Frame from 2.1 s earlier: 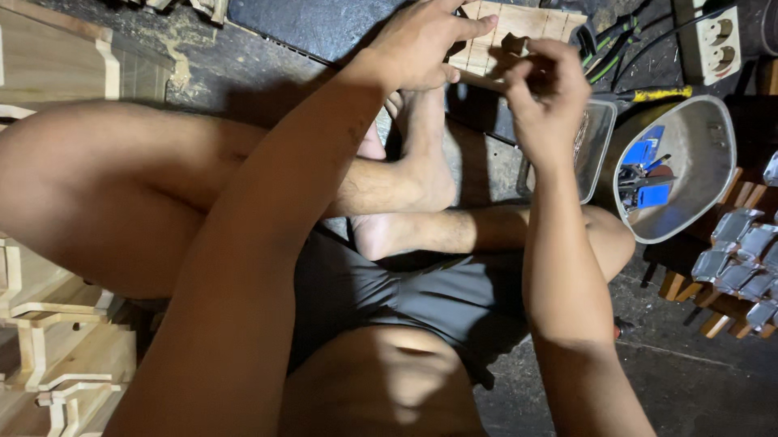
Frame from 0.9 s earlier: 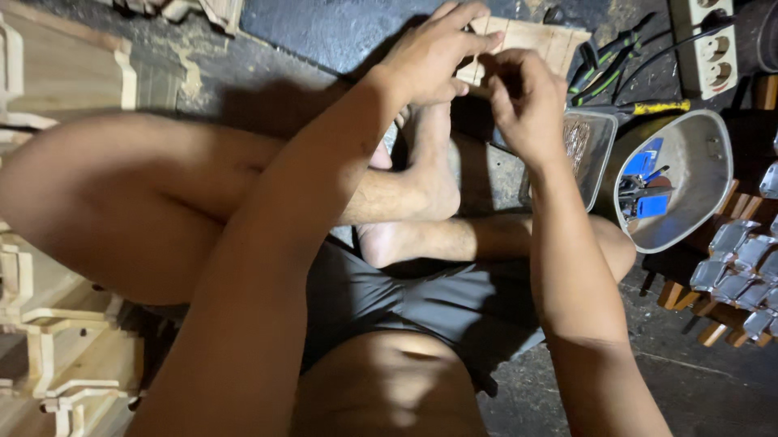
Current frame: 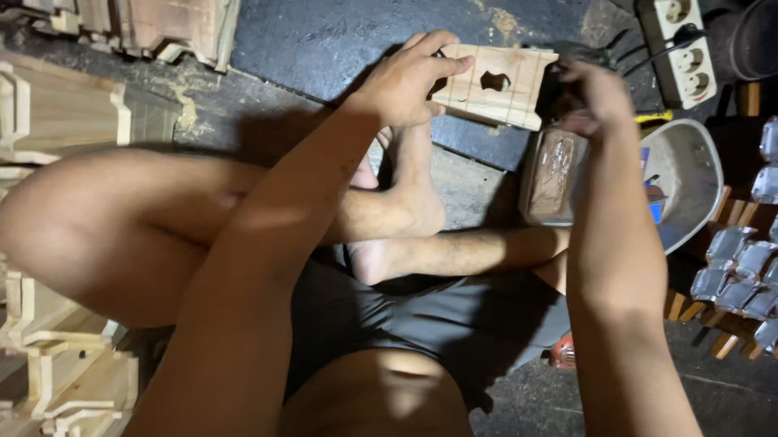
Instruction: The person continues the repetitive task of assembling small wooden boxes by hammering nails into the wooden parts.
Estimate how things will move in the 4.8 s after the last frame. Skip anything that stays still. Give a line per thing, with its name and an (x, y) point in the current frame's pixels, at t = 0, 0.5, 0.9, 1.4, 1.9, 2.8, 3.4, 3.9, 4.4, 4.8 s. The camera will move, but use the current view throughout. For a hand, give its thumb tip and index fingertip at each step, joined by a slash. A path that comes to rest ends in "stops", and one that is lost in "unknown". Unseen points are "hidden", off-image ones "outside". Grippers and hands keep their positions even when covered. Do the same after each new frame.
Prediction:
partly assembled wooden box: (495, 85) (496, 82) (500, 81) (507, 83) (503, 78) (504, 78) (492, 77) (491, 62) stops
claw hammer with red and black handle: (581, 79) (554, 131) (500, 119) (499, 119) (496, 115) (502, 129) (472, 208) stops
left hand: (441, 112)/(470, 63) (433, 98)/(476, 60) (440, 109)/(474, 60) (432, 109)/(484, 63) (439, 109)/(477, 65) (445, 115)/(474, 67) (485, 120)/(518, 78) (496, 111)/(517, 71) (497, 113)/(503, 74) (504, 113)/(502, 70)
right hand: (566, 77)/(561, 68) (510, 160)/(529, 181) (489, 168)/(497, 127) (496, 163)/(494, 115) (492, 157)/(493, 119) (482, 179)/(496, 144) (496, 155)/(543, 124) (499, 108)/(529, 104) (498, 107)/(522, 119) (502, 104)/(521, 125)

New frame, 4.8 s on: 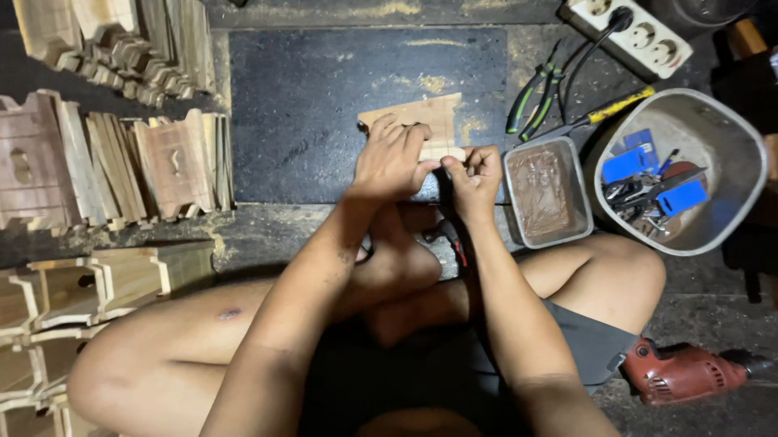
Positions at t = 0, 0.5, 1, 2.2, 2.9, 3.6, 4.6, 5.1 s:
partly assembled wooden box: (416, 131) (416, 128) (424, 127) (421, 135) (417, 143) (414, 138) (423, 131) (430, 138)
left hand: (440, 167)/(427, 132) (441, 155)/(422, 119) (454, 136)/(434, 78) (401, 107)/(396, 82) (396, 111)/(395, 104) (404, 109)/(406, 100) (409, 109)/(403, 108) (411, 106)/(402, 105)
right hand: (447, 155)/(475, 165) (446, 158)/(470, 173) (478, 138)/(497, 121) (525, 185)/(527, 178) (549, 158)/(557, 160) (439, 108)/(444, 110) (392, 160)/(396, 161) (450, 280)/(471, 263)

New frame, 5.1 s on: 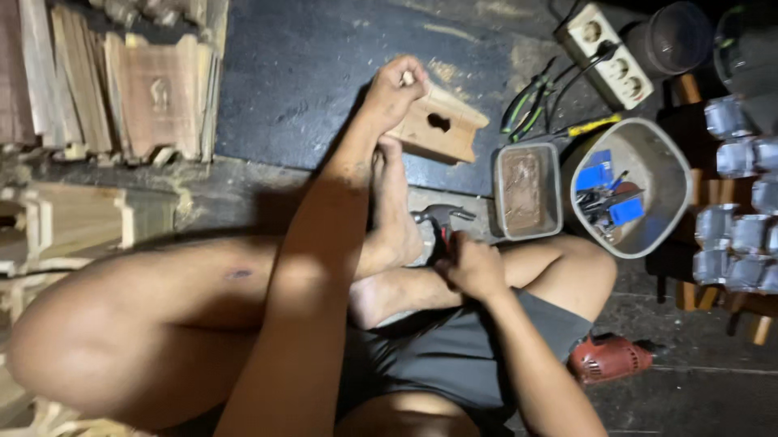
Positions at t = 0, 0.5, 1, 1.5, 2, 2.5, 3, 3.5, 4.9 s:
partly assembled wooden box: (439, 121) (441, 118) (436, 117) (437, 113) (438, 117) (429, 136) (439, 109) (417, 114) (432, 119)
claw hammer with red and black handle: (446, 235) (447, 158) (441, 158) (469, 159) (439, 157) (435, 172) (481, 223) (458, 231) (458, 231)
left hand: (425, 86)/(419, 83) (425, 88)/(420, 83) (422, 86)/(420, 83) (420, 79)/(419, 75) (419, 86)/(418, 83) (426, 73)/(428, 64) (414, 118)/(402, 59) (412, 116)/(390, 94) (418, 127)/(411, 103)
right hand: (437, 264)/(457, 250) (430, 191)/(453, 153) (434, 195)/(449, 156) (452, 193)/(464, 184) (431, 196)/(444, 156) (426, 209)/(436, 163) (466, 241)/(483, 204) (513, 197)/(516, 186) (455, 141)/(460, 120)

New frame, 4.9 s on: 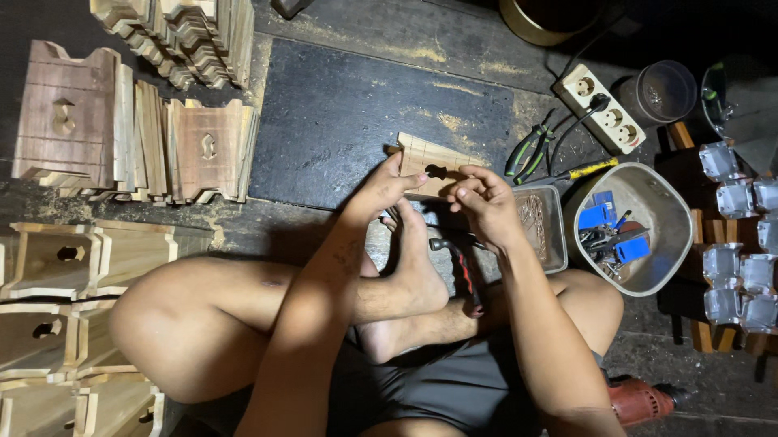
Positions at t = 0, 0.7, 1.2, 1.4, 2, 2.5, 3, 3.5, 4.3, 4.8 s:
left hand: (425, 177)/(419, 156) (427, 179)/(422, 158) (422, 178)/(415, 155) (426, 175)/(415, 152) (424, 179)/(398, 151) (427, 178)/(421, 154) stops
right hand: (458, 190)/(463, 171) (444, 189)/(450, 184) (478, 196)/(475, 187) (547, 252)/(550, 239) (509, 241)/(520, 252) (483, 215)/(480, 213) (443, 196)/(445, 178) (553, 241)/(554, 223) (526, 220)/(531, 221) (502, 222)/(516, 210)

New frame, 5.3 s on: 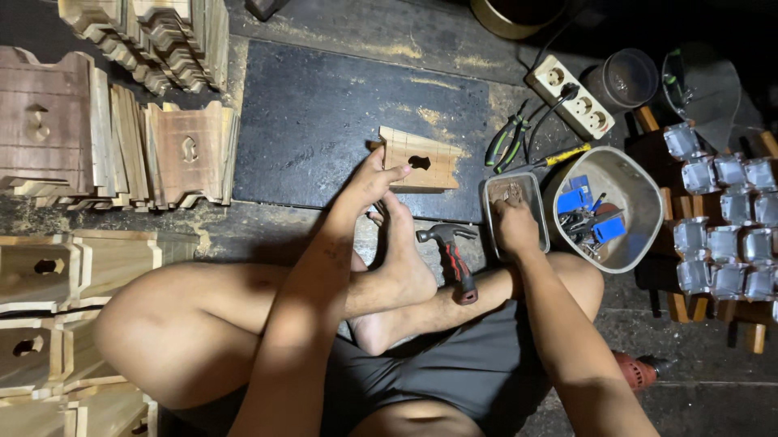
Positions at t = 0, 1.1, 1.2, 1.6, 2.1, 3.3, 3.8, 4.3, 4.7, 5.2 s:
claw hammer with red and black handle: (456, 259) (456, 259) (456, 259) (456, 259) (456, 259) (455, 252) (463, 193) (483, 192) (451, 193) (454, 192)
left hand: (407, 171)/(401, 152) (403, 168)/(397, 151) (404, 168)/(399, 151) (401, 170)/(396, 151) (410, 168)/(405, 152) (410, 164)/(394, 145) (405, 165)/(393, 148) (402, 165)/(390, 143) (403, 163)/(393, 143) (397, 168)/(387, 146)
right hand: (503, 216)/(494, 211) (489, 209)/(505, 188) (482, 211)/(502, 181) (445, 195)/(450, 175) (428, 180)/(438, 160) (455, 270)/(459, 257) (452, 222)/(461, 184) (466, 214)/(485, 191) (440, 219)/(453, 186) (442, 220)/(450, 191)

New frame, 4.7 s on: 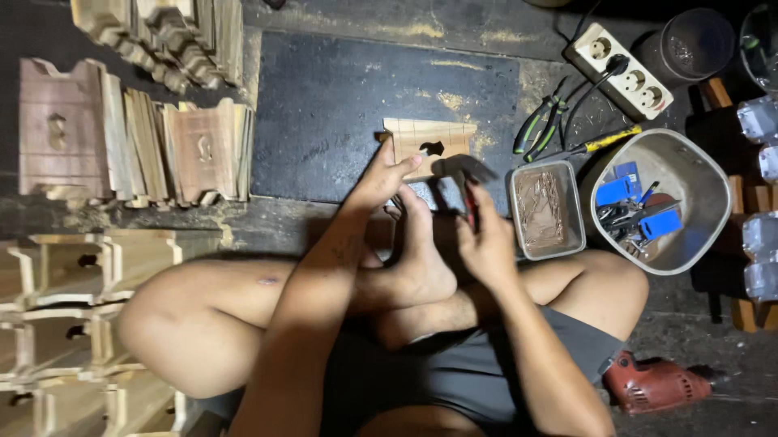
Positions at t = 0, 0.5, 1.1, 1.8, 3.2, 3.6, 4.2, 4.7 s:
partly assembled wooden box: (430, 148) (425, 150) (424, 150) (405, 103) (383, 145) (387, 147) (394, 119) (407, 147)
claw hammer with red and black handle: (467, 192) (469, 190) (456, 196) (470, 168) stops
left hand: (421, 157)/(410, 135) (415, 162)/(405, 138) (418, 159)/(403, 130) (439, 143)/(425, 85) (366, 171)/(388, 142) (396, 178)/(404, 140) (329, 126)/(330, 113) outside
right hand: (457, 219)/(470, 184) (460, 219)/(468, 189) (459, 223)/(461, 203) (522, 215)/(534, 212) (537, 211)/(541, 199) (499, 201)/(514, 178) (408, 153)/(416, 145) (426, 185)/(422, 160)

